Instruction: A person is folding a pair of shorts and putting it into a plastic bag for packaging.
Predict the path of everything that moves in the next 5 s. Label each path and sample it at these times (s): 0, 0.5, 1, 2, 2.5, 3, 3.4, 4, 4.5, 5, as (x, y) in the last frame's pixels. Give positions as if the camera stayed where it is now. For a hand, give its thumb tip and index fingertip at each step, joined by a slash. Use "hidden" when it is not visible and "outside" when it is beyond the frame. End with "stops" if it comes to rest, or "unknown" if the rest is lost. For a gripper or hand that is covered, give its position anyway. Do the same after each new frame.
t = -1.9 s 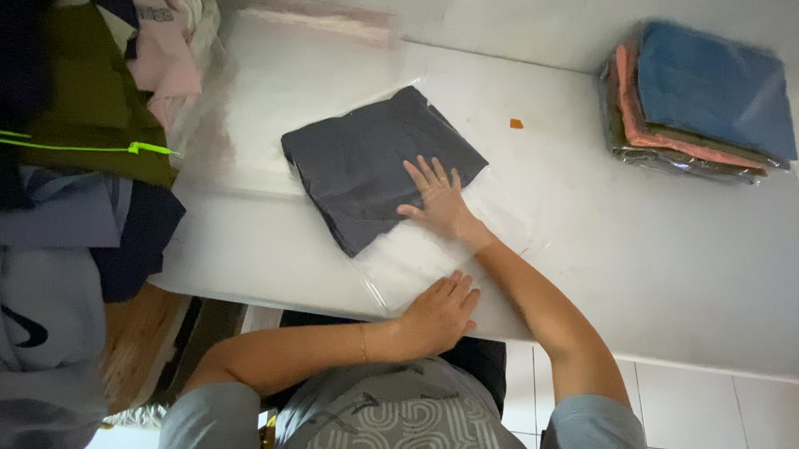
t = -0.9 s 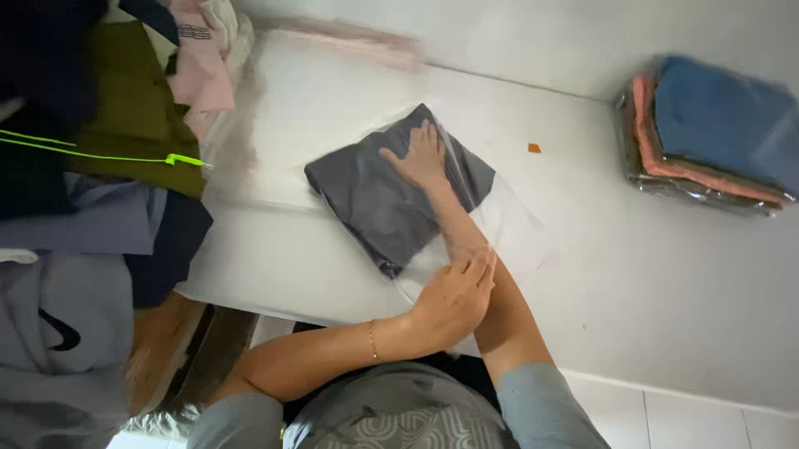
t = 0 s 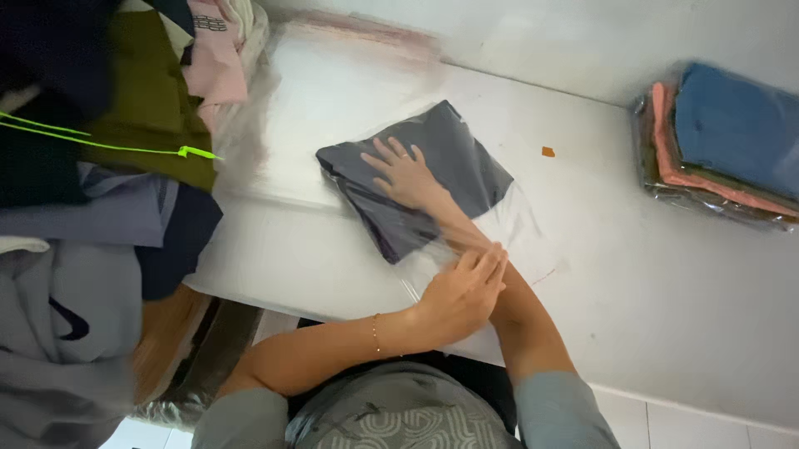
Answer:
clear plastic bag: (434, 210) (433, 208) (434, 207) (426, 201) (431, 212) (434, 213) (435, 214) (442, 218) (449, 215) (442, 222)
left hand: (506, 281)/(503, 255) (497, 276)/(494, 256) (498, 334)/(491, 325) (476, 278)/(468, 255) (499, 288)/(516, 263) (508, 299)/(523, 278) (503, 292)/(505, 260) (487, 285)/(496, 262) (487, 289)/(497, 282) (487, 297)/(493, 300)
right hand: (374, 177)/(364, 153) (365, 183)/(360, 156) (427, 185)/(433, 158) (419, 158)/(441, 143) (418, 143)/(448, 135) (411, 145)/(443, 132) (410, 158)/(432, 132) (404, 175)/(406, 154) (460, 194)/(479, 167) (443, 255)/(434, 218)

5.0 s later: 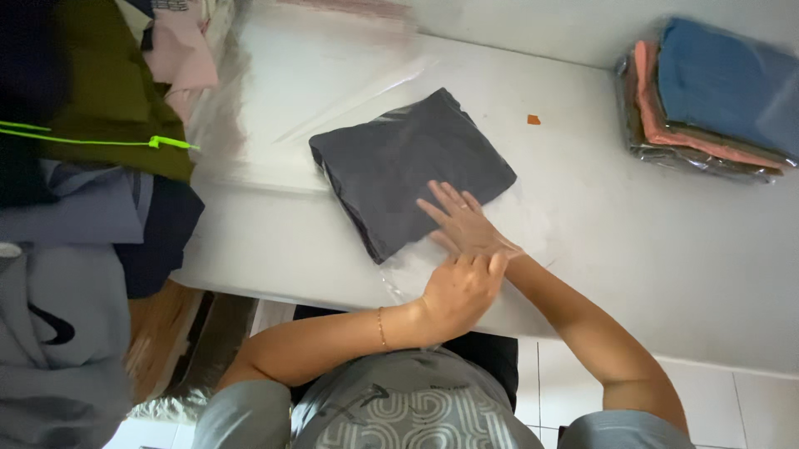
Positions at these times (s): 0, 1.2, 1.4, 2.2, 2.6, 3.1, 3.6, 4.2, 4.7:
folded dark gray shorts: (409, 171) (402, 169) (404, 169) (441, 164) (443, 164) (517, 163) (405, 155) (467, 167) (465, 175)
clear plastic bag: (428, 202) (422, 210) (422, 213) (440, 212) (441, 213) (527, 208) (404, 211) (454, 211) (461, 221)
left hand: (479, 274)/(485, 276) (499, 291)/(500, 263) (438, 189)/(427, 168) (445, 160)/(441, 133) (431, 157)/(426, 139) (396, 121)/(416, 127) (356, 95)/(400, 117) (394, 135)/(376, 138) (461, 219)/(463, 185)
right hand: (432, 235)/(420, 198) (400, 223)/(404, 180) (414, 220)/(420, 177) (463, 179)/(459, 154) (495, 162)/(530, 147) (565, 120)/(560, 112) (501, 108)/(495, 131) (515, 155)/(534, 151) (502, 162)/(514, 143)

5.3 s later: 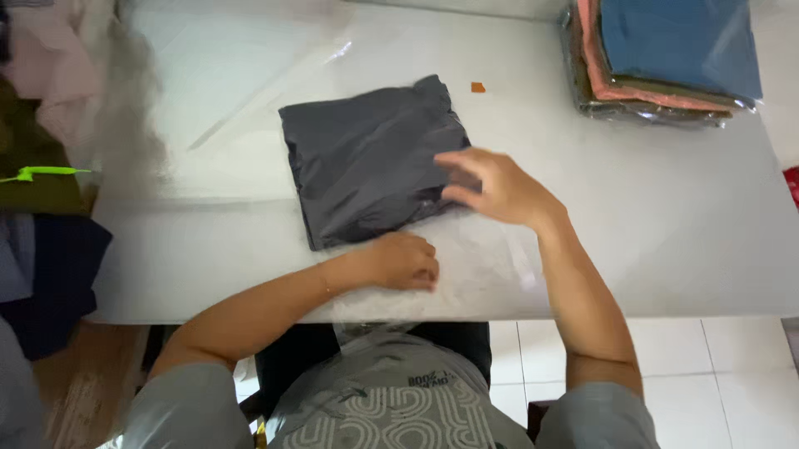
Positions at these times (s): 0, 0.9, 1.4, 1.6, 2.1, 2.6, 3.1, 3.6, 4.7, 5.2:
folded dark gray shorts: (377, 162) (385, 167) (387, 164) (388, 166) stops
clear plastic bag: (393, 206) (404, 217) (403, 206) (406, 208) stops
left hand: (435, 290)/(430, 278) (476, 265)/(475, 262) (467, 272)/(465, 266) (465, 268)/(462, 263) (380, 159)/(362, 129) stops
right hand: (445, 192)/(440, 159) (397, 146)/(424, 130) (409, 121)/(430, 111) (407, 125)/(429, 111) (398, 121)/(417, 95) (402, 120)/(417, 104) (403, 123)/(423, 98) (401, 112)/(430, 93) (394, 115)/(428, 94) (394, 115)/(432, 93)

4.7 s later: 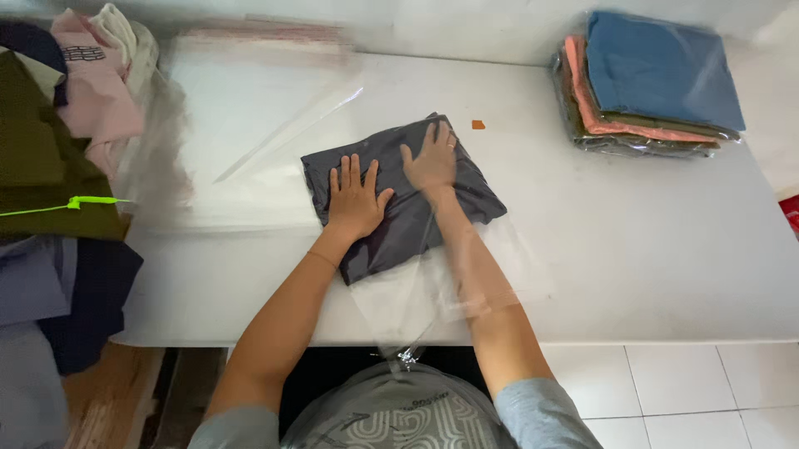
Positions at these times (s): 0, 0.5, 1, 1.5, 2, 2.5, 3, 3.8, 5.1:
left hand: (391, 189)/(373, 164) (390, 190)/(373, 164) (391, 191)/(373, 166) (389, 190)/(372, 165) (390, 189)/(373, 165) (392, 190)/(373, 164) (433, 130)/(433, 122) (445, 130)/(438, 124) (457, 145)/(453, 134)
right hand: (402, 146)/(433, 128) (403, 147)/(437, 126) (403, 149)/(430, 129) (397, 150)/(431, 127) (394, 149)/(433, 129) (394, 147)/(432, 125) (400, 151)/(426, 124) (429, 188)/(455, 158) (451, 210)/(493, 181)

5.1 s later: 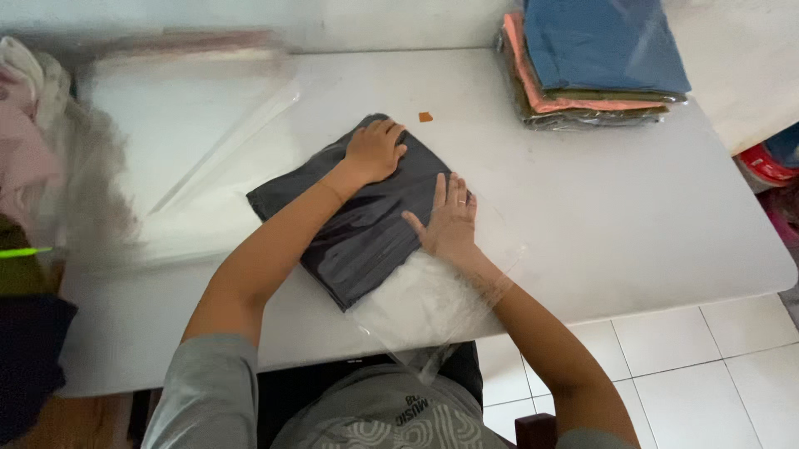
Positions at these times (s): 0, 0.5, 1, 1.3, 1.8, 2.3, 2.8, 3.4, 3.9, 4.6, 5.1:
folded dark gray shorts: (362, 207) (355, 208) (358, 211) (356, 213) (355, 211) (356, 207) (348, 205) (358, 198) (359, 198) (357, 200) (352, 225)
clear plastic bag: (388, 243) (375, 244) (375, 246) (373, 246) (372, 245) (377, 243) (370, 246) (370, 241) (373, 237) (369, 240) (359, 256)
left hand: (403, 145)/(399, 134) (384, 124)/(382, 111) (392, 127)/(387, 124) (389, 128)/(388, 128) (382, 122)/(386, 122) (418, 154)/(400, 132) (384, 223)/(372, 188) (270, 153)/(261, 151) (279, 158)/(254, 149) (291, 298)/(296, 288) (179, 189)/(211, 191)
right hand: (401, 215)/(441, 179) (393, 251)/(422, 217) (395, 249)/(421, 216) (394, 249)/(421, 217) (394, 250)/(421, 216) (394, 257)/(420, 220) (447, 335)/(407, 298) (402, 204)/(405, 176) (395, 183)/(403, 153) (466, 254)/(443, 239) (498, 177)/(483, 177)

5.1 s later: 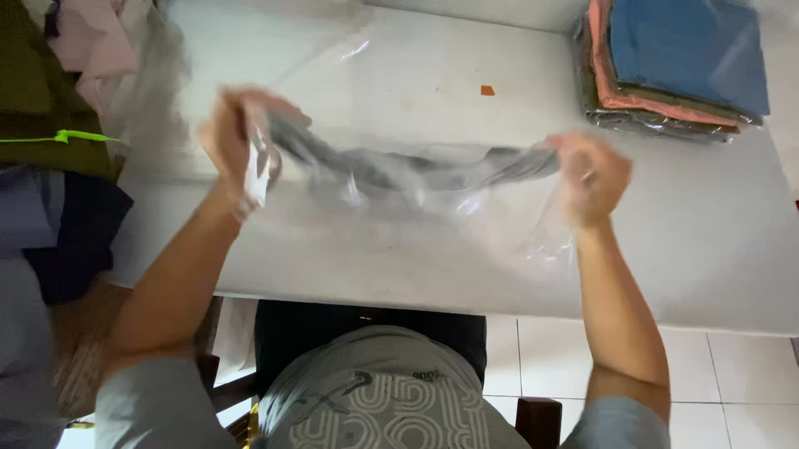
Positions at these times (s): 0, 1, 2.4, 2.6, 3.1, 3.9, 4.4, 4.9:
folded dark gray shorts: (412, 168) (385, 219) (386, 210) (386, 208) (386, 207) (381, 205) (384, 204) (384, 197)
clear plastic bag: (412, 200) (392, 183) (393, 177) (392, 177) (392, 176) (390, 176) (393, 175) (390, 167)
left hand: (260, 97)/(287, 106) (378, 179)/(369, 147) (310, 89)/(314, 95) (313, 93)/(306, 95) (315, 116)/(312, 106) (370, 148)/(366, 120) (352, 134)/(341, 106) (428, 245)/(444, 204)
right hand: (567, 149)/(549, 149) (408, 190)/(428, 156) (466, 136)/(478, 139) (464, 137)/(477, 140) (471, 139)/(480, 135) (440, 146)/(463, 121) (449, 145)/(469, 123) (472, 136)/(501, 122)

